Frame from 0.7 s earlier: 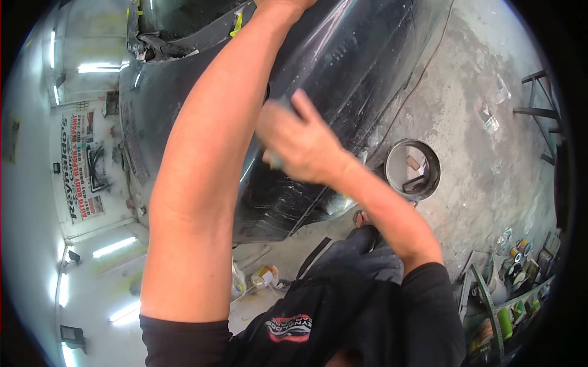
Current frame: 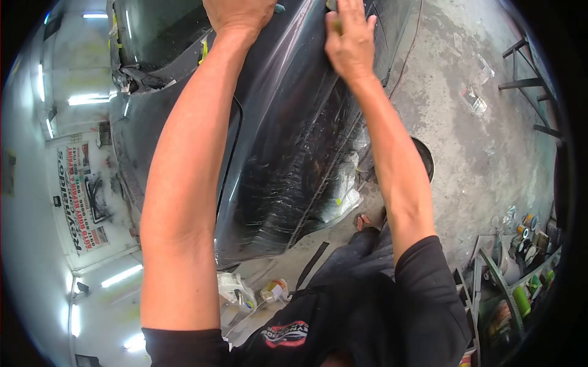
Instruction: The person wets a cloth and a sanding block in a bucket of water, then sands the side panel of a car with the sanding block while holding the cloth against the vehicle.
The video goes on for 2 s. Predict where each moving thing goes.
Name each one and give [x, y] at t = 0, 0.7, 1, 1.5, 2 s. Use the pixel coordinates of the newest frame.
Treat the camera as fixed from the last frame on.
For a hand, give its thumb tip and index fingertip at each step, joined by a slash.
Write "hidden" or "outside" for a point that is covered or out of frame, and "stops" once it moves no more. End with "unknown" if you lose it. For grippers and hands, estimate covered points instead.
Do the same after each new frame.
blue cloth: [277, 8] outside outside outside outside
grey sanding block: [334, 14] [278, 93] [294, 34] [369, 124] [419, 109]
right hand: [320, 27]/outside [288, 100]/[285, 61] [296, 41]/[300, 2] [374, 136]/[364, 107] [416, 109]/[407, 97]

